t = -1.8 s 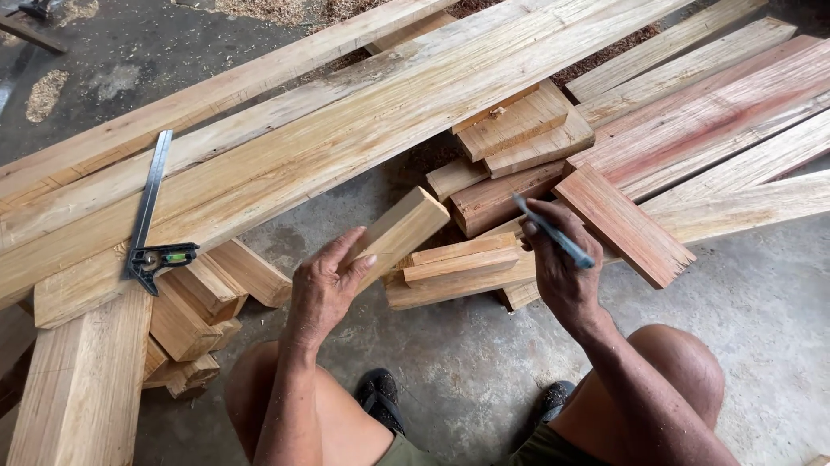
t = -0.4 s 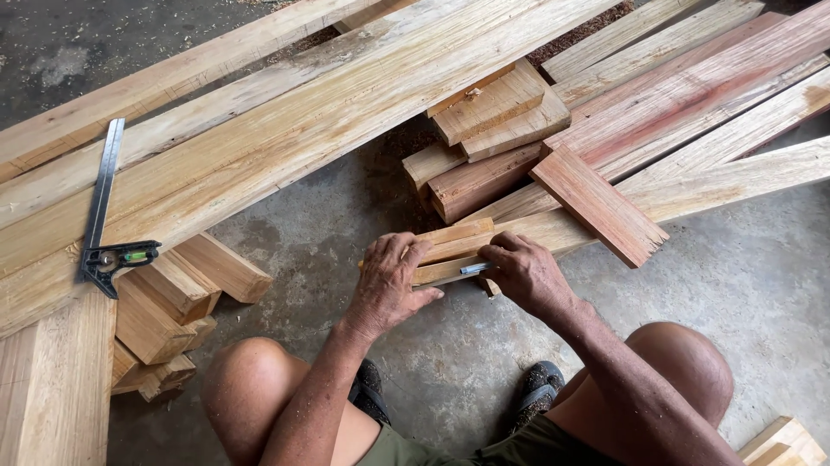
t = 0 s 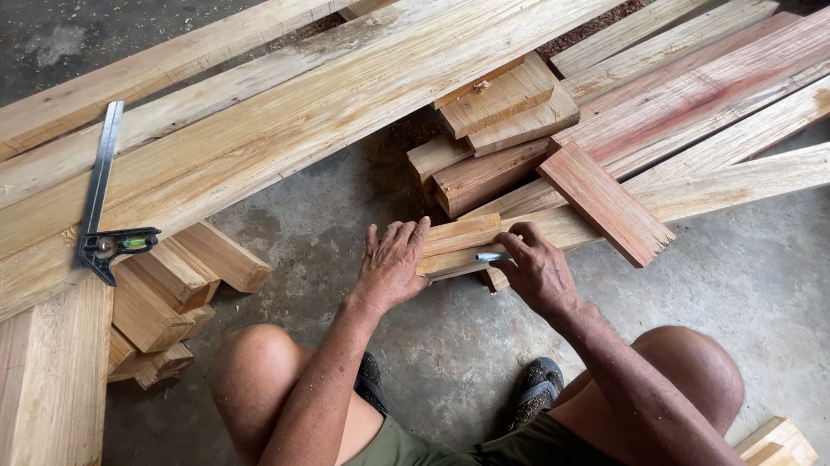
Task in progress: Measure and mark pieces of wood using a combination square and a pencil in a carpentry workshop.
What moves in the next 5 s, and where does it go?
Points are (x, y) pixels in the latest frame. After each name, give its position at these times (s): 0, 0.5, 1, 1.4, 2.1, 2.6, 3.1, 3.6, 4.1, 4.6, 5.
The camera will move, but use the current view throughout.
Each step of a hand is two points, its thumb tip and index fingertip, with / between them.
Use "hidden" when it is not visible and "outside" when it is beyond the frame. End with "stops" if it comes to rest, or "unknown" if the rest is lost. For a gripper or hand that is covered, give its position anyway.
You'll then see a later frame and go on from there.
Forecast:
blue pen: (492, 256) (511, 224) (489, 222) (491, 217) (478, 247) (547, 232) (576, 205) (557, 187) (489, 235) (535, 229) (765, 163)
short pale wood block: (447, 261) (449, 262) (451, 261) (460, 256) (445, 258) (460, 255) (466, 265) stops
long pale plank: (661, 201) (661, 201) (661, 201) (661, 201) (661, 201) (661, 201) (661, 201) (661, 201) (672, 201) (660, 232) (648, 199)
left hand: (426, 284)/(426, 218) (427, 286)/(423, 218) (413, 286)/(408, 219) (429, 277)/(425, 217) (435, 278)/(426, 218) (435, 279)/(428, 216) (424, 307)/(418, 268) outside (403, 291)/(370, 240) (396, 297)/(369, 254) (396, 291)/(375, 242)
right hand: (495, 262)/(495, 239) (498, 223)/(500, 219) (483, 268)/(492, 207) (502, 263)/(493, 202) (462, 246)/(460, 235) (518, 241)/(526, 236) (548, 199)/(550, 193) (529, 188)/(539, 182) (479, 242)/(489, 225) (526, 238)/(529, 220) (745, 150)/(723, 163)

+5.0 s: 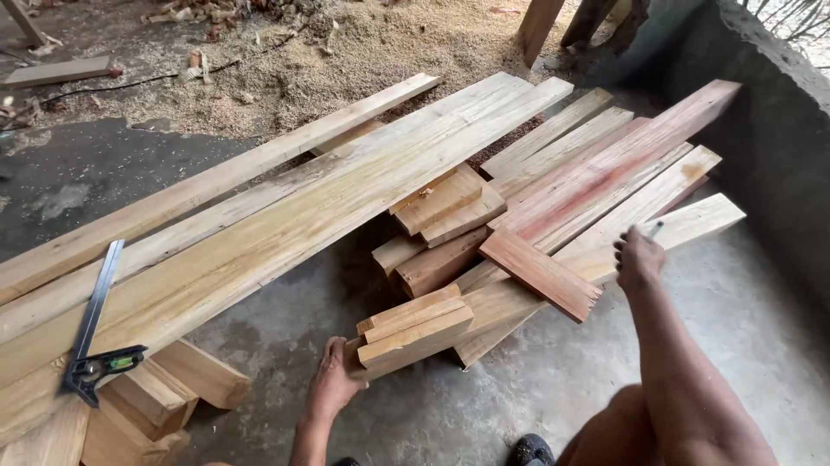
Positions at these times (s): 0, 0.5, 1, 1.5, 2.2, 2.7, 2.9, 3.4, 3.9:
blue pen: (652, 232) (612, 302) (619, 256) (602, 241) (598, 222) (486, 245) (475, 261) stops
long pale plank: (577, 271) (584, 275) (568, 258) (562, 249) (561, 248) stops
left hand: (366, 384)/(343, 337) (364, 389)/(340, 332) (369, 399)/(355, 355) (378, 416)/(358, 372) (392, 412)/(359, 377) (393, 408)/(358, 370) stops
right hand: (634, 224)/(623, 235) (614, 256)/(605, 282) (600, 240)/(593, 255) (580, 235)/(583, 252) (581, 226)/(593, 233) (480, 243)/(486, 223) (477, 266)/(469, 243) stops

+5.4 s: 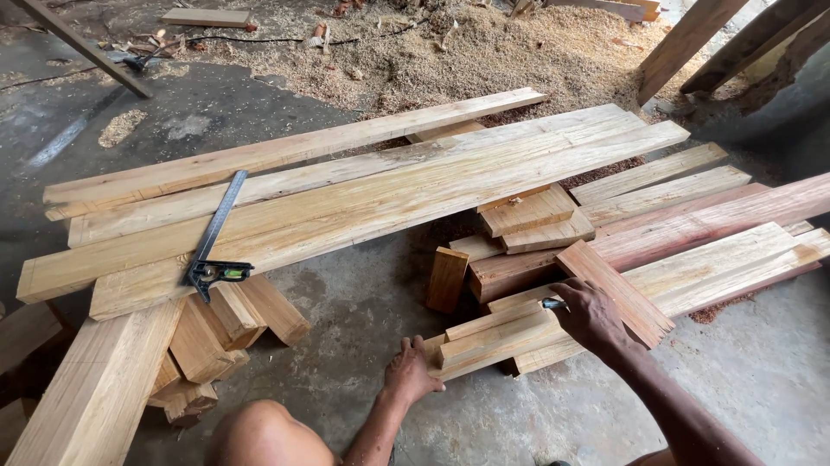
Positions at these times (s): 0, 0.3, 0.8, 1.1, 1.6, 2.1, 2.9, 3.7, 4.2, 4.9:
blue pen: (554, 303) (597, 308) (619, 299) (616, 298) (620, 300) (621, 302) (608, 297) (611, 299) (622, 298) (666, 329)
reddish board with jagged end: (615, 293) (606, 285) (602, 288) (605, 288) (604, 288) (605, 290) (597, 286) (600, 287) (600, 282) (605, 274)
left hand: (442, 390)/(419, 345) (441, 390)/(421, 346) (443, 387)/(424, 349) (444, 386)/(426, 348) (444, 384)/(426, 345) (444, 383)/(426, 345) (449, 384)/(430, 346) (448, 383)/(429, 343) (427, 318)/(410, 304) (470, 290)/(431, 254)
right hand: (554, 304)/(552, 288) (600, 311)/(594, 301) (601, 302)/(615, 298) (598, 301)/(610, 302) (602, 305)/(613, 309) (602, 307)/(615, 304) (589, 306)/(605, 311) (594, 304)/(608, 307) (602, 302)/(614, 298) (637, 329)/(647, 319)

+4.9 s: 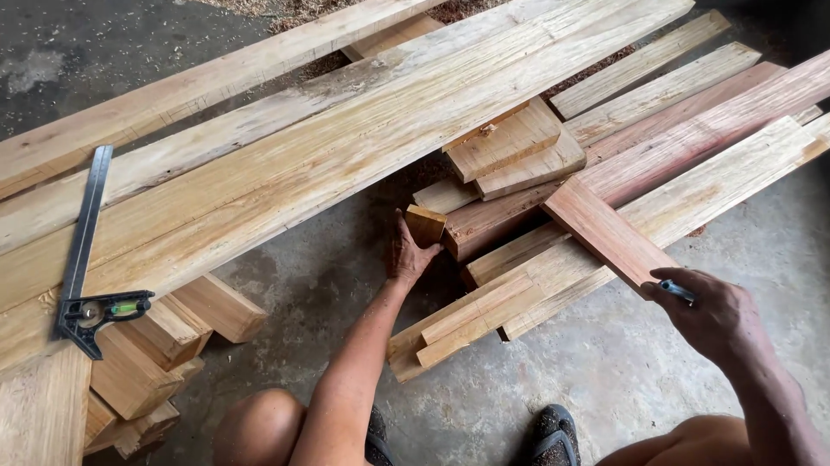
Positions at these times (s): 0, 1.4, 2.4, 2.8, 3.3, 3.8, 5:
blue pen: (676, 290) (584, 291) (534, 308) (538, 303) (534, 299) (534, 296) (497, 293)
short orange-brown wood block: (424, 228) (415, 276) (491, 301) (493, 297) (488, 294) (486, 293) (471, 306)
left hand: (444, 245)/(394, 207) (418, 240)/(432, 251) (496, 304)/(475, 300) (490, 302)/(477, 296) (476, 303)/(459, 291) (472, 312)/(455, 296) (480, 319)/(458, 305)
right hand: (644, 293)/(652, 276) (569, 296)/(574, 280) (525, 327)/(529, 266) (527, 325)/(526, 273) (524, 323)/(528, 267) (523, 322)/(526, 272) (523, 333)/(491, 275)

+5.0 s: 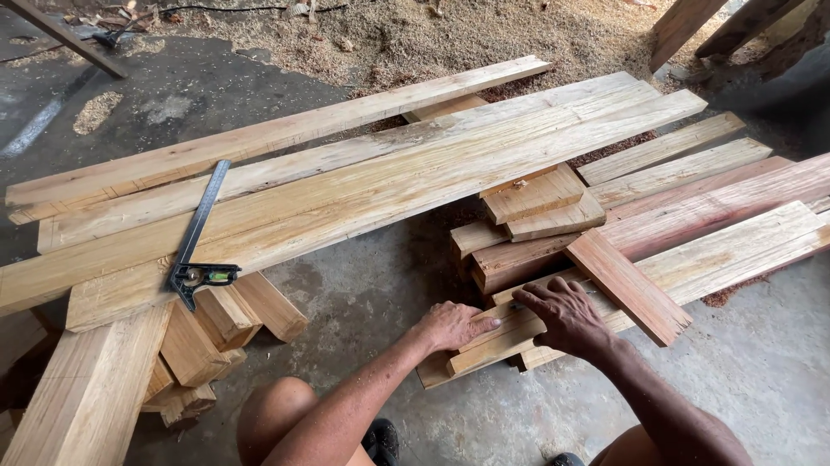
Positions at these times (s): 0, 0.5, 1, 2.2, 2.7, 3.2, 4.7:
blue pen: (517, 306) (523, 300) (544, 299) hidden hidden hidden (582, 291)
short pale wood block: (495, 348) (495, 348) (495, 348) hidden hidden hidden (535, 304)
short tan wood block: (495, 330) (495, 330) (495, 330) hidden hidden hidden (534, 290)
short orange-brown wood block: (493, 315) (502, 314) (512, 302) hidden hidden hidden (518, 282)
left hand: (500, 326)/(481, 319) (508, 323)/(478, 325) (516, 318)/(489, 318) unknown
right hand: (538, 345)/(513, 289) (546, 342)/(519, 285) (549, 333)/(539, 281) unknown

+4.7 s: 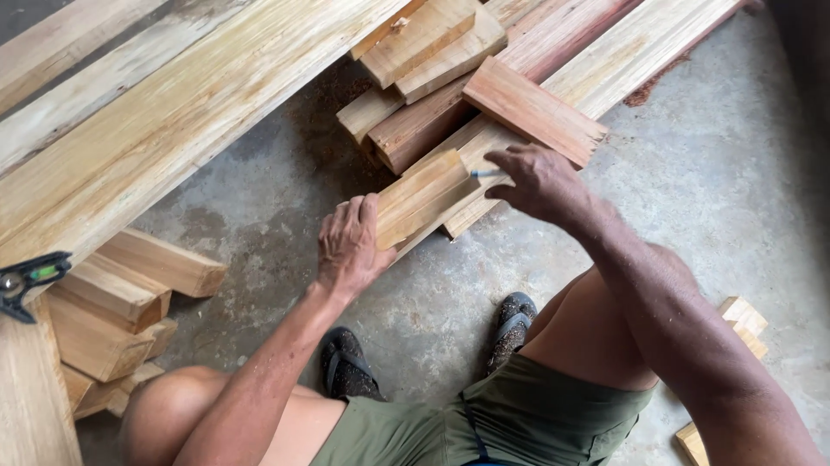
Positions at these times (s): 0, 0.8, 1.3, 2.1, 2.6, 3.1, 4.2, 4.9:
blue pen: (488, 173) (501, 213) (481, 183) (463, 195) (464, 206) (459, 203) (420, 173) (412, 171)
short pale wood block: (432, 214) (433, 222) (418, 222) (419, 221) (417, 232) (414, 224) (412, 223) (394, 209)
short tan wood block: (424, 199) (423, 203) (409, 205) (413, 204) (411, 202) (407, 207) (400, 209) (390, 189)
short orange-brown wood block: (416, 183) (413, 187) (398, 187) (408, 185) (403, 186) (403, 190) (393, 194) (379, 176)
left hand: (394, 251)/(372, 197) (391, 259)/(386, 213) (384, 256)/(378, 205) (412, 253)/(370, 195) (383, 222)/(369, 196) (395, 262)/(368, 198) (387, 256)/(357, 194) (361, 294)/(329, 219)
right hand: (487, 195)/(487, 159) (504, 220)/(509, 213) (475, 205)/(473, 169) (468, 210)/(463, 169) (468, 212)/(471, 182) (470, 203)/(459, 173) (448, 217)/(412, 160) (441, 207)/(420, 162)

